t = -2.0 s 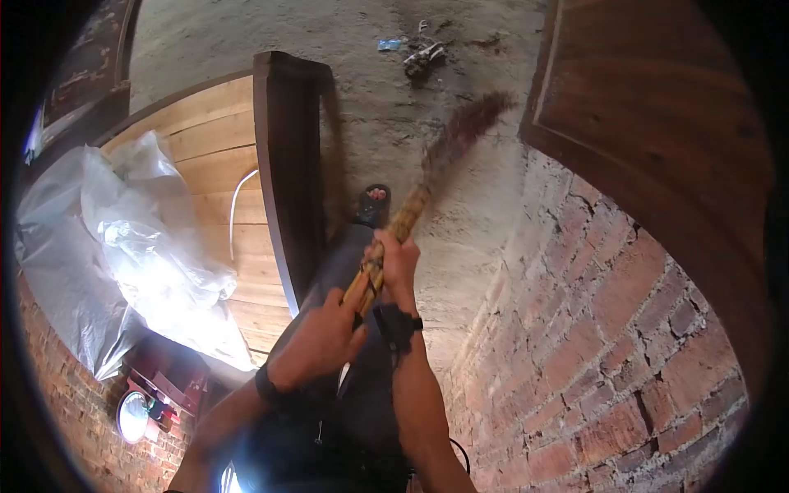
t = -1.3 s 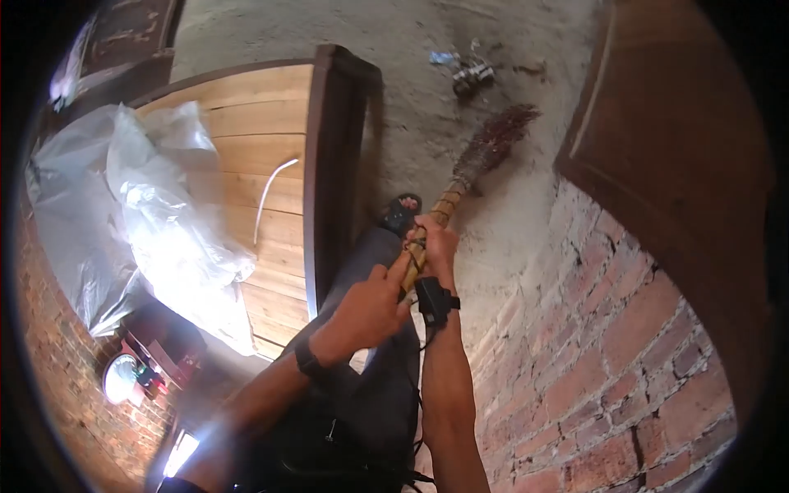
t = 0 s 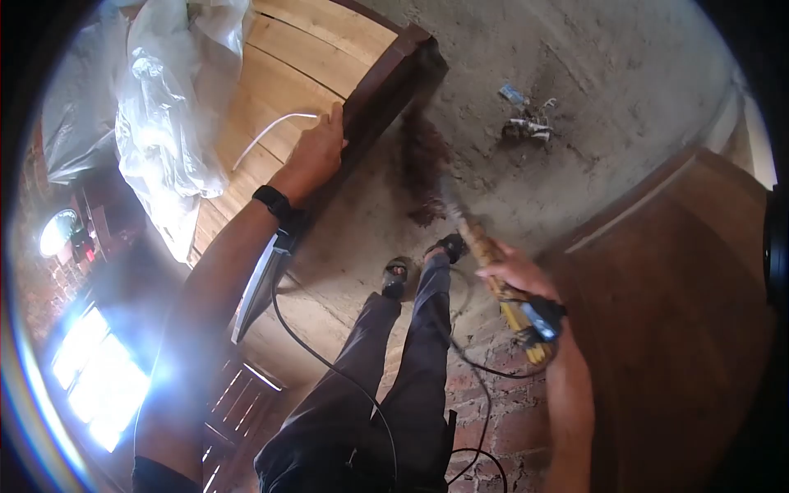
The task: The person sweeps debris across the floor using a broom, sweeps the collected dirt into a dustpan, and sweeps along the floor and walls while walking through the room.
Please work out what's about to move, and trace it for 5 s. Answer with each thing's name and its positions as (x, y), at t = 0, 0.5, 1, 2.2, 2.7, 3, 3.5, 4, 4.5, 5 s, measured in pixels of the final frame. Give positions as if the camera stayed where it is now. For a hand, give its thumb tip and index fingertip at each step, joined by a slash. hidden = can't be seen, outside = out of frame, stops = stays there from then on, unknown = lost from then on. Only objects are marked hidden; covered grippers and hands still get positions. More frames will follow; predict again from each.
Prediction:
twig broom with yellow bound handle: (464, 224) (436, 237) (616, 139) (551, 49) (677, 60) (707, 149) (572, 197) (626, 49) (596, 129) (637, 91)
left hand: (343, 141)/(336, 106) (340, 142)/(334, 105) (339, 142)/(334, 106) (342, 138)/(332, 94) (405, 10)/outside outside outside unknown
right hand: (479, 274)/(480, 246) (465, 317)/(477, 275) (636, 209)/(629, 174) (563, 90)/(555, 81) (682, 122)/(664, 120) (697, 155)/(682, 164) (549, 168)/(537, 162) outside (579, 79)/(572, 78) (624, 58)/(618, 58)

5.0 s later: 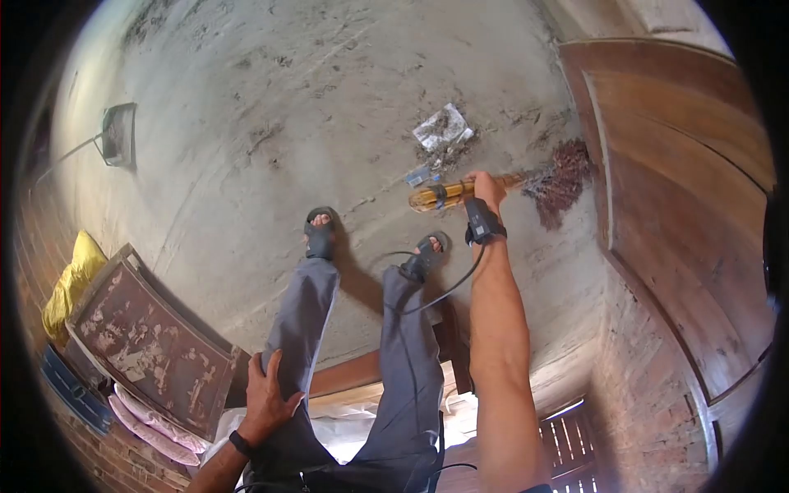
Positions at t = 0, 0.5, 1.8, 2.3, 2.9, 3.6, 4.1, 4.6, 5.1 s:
twig broom with yellow bound handle: (512, 182) (505, 197) (471, 186) (397, 196) (379, 267) (421, 278) (385, 284) (200, 172) (210, 187)
crumpled silver-white wrapper: (441, 128) (441, 128) (441, 128) (427, 132) (331, 91) (331, 91) (331, 91) (299, 79) (229, 50)
left hand: (299, 396)/(276, 351) (296, 397)/(271, 352) (307, 402)/(282, 361) (287, 400)/(264, 358) (284, 399)/(262, 360) (246, 385)/(221, 347) (219, 373)/(198, 332) (201, 363)/(182, 323) (193, 359)/(177, 318)
right hand: (470, 177)/(470, 182) (452, 241)/(452, 248) (429, 279)/(447, 261) (353, 218)/(356, 226) (355, 341)/(359, 342) (378, 284)/(373, 289) (339, 333)/(338, 335) (181, 216)/(188, 220) (192, 215)/(195, 222)

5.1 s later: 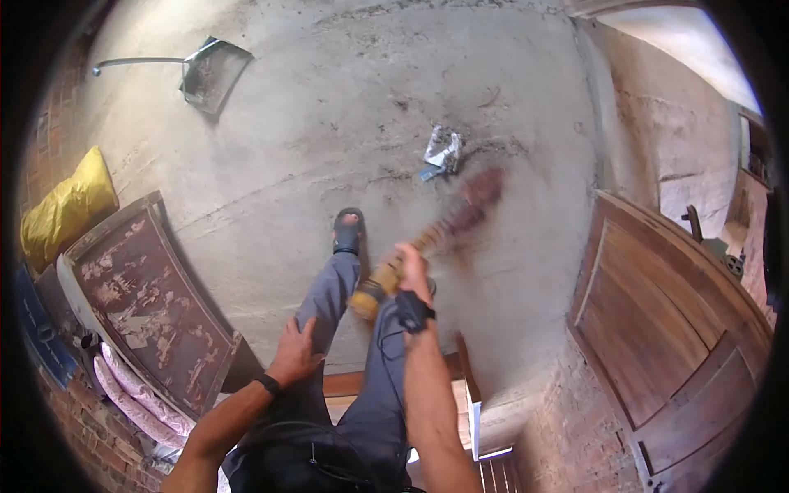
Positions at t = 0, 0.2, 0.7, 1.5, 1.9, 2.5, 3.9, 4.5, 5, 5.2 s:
twig broom with yellow bound handle: (432, 235) (386, 189) (438, 280) (392, 279) (367, 229) (472, 323) (528, 218) (557, 190) (589, 174) (619, 195)
small blue wrapper: (430, 173) (415, 150) (385, 116) stops
left hand: (321, 357)/(313, 317) (319, 355)/(311, 315) (320, 351)/(313, 310) (314, 351)/(305, 310) (316, 350)/(310, 319) (324, 349)/(323, 309) (394, 348)/(392, 293) (416, 327)/(405, 265) (451, 323)/(439, 264) (462, 318)/(448, 258)
right hand: (398, 245)/(397, 251) (346, 205)/(344, 212) (405, 316)/(406, 313) (353, 317)/(352, 325) (330, 255)/(327, 263) (444, 332)/(440, 336) (499, 229)/(498, 233) (529, 235)/(531, 239) (575, 215)/(576, 219) (611, 240)/(611, 244)

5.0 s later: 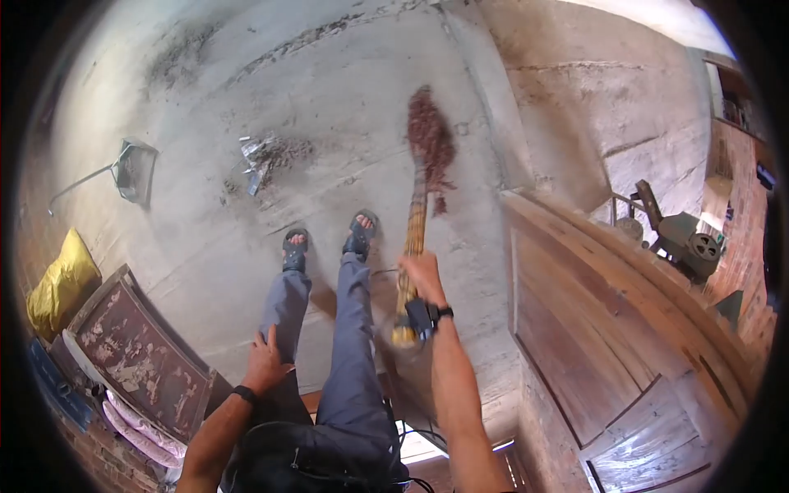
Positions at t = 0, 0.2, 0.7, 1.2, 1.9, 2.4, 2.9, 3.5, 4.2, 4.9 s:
twig broom with yellow bound handle: (418, 206) (470, 219) (493, 214) (510, 201) (500, 211) (489, 208) (435, 76) (468, 174) (471, 114) (479, 199)
left hand: (291, 368)/(269, 325) (296, 366)/(272, 321) (298, 367)/(274, 321) (299, 365)/(273, 320) (299, 365)/(275, 318) (298, 364)/(272, 317) (307, 368)/(276, 324) (316, 368)/(281, 327) (314, 369)/(283, 327) (307, 369)/(279, 324)
right hand: (400, 260)/(402, 263) (456, 278)/(458, 281) (482, 269)/(487, 262) (490, 254)/(498, 246) (484, 259)/(488, 250) (475, 252)/(481, 245) (436, 113)/(451, 109) (478, 216)/(481, 210) (474, 140)/(484, 135) (486, 245)/(487, 242)

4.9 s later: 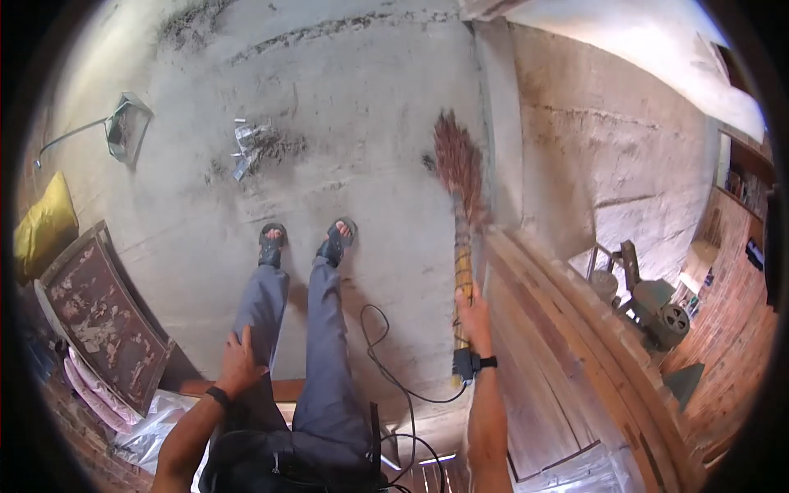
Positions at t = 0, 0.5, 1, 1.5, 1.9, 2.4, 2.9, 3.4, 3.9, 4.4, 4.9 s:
twig broom with yellow bound handle: (462, 240) (456, 265) (452, 287) (435, 293) (336, 255) (489, 242) (433, 238) (385, 196) (339, 179) (320, 101) (383, 85)
right hand: (459, 289)/(460, 284) (450, 313)/(449, 312) (441, 316)/(435, 319) (426, 316)/(418, 323) (335, 305)/(331, 306) (479, 248)/(473, 255) (418, 253)/(419, 256) (369, 257)/(388, 239) (333, 244)/(346, 222) (315, 144)/(327, 132) (373, 127)/(389, 108)

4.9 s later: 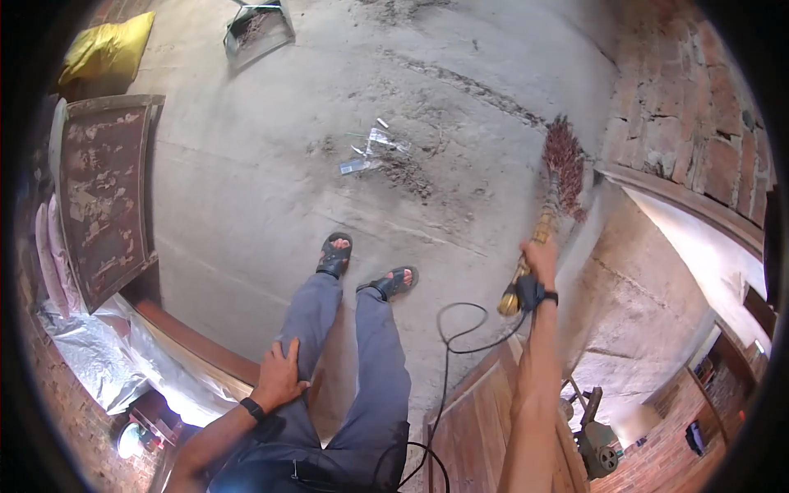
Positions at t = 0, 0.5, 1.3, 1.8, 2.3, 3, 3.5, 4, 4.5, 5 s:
twig broom with yellow bound handle: (546, 216) (495, 231) (390, 256) (358, 259) (350, 264) (211, 272) (212, 236) (227, 113) (251, 68) (273, 153)
long-handled metal dustpan: (256, 32) (256, 32) (256, 32) (256, 32) (256, 32) (256, 32) (256, 32) (258, 28) (275, 36) (314, 77)
left hand: (308, 387)/(291, 339) (297, 381)/(284, 333) (272, 374)/(265, 331) (270, 374)/(260, 330) (174, 285)/(172, 253) (106, 79)/(116, 49) outside outside outside (210, 11)/(218, 7)
right hand: (521, 242)/(536, 233) (477, 287)/(491, 266) (358, 308)/(369, 304) (339, 272)/(340, 279) (327, 303)/(327, 306) (208, 273)/(202, 284) (214, 225)/(205, 225) (192, 116)/(186, 118) (246, 64)/(235, 66) (232, 157)/(236, 168)

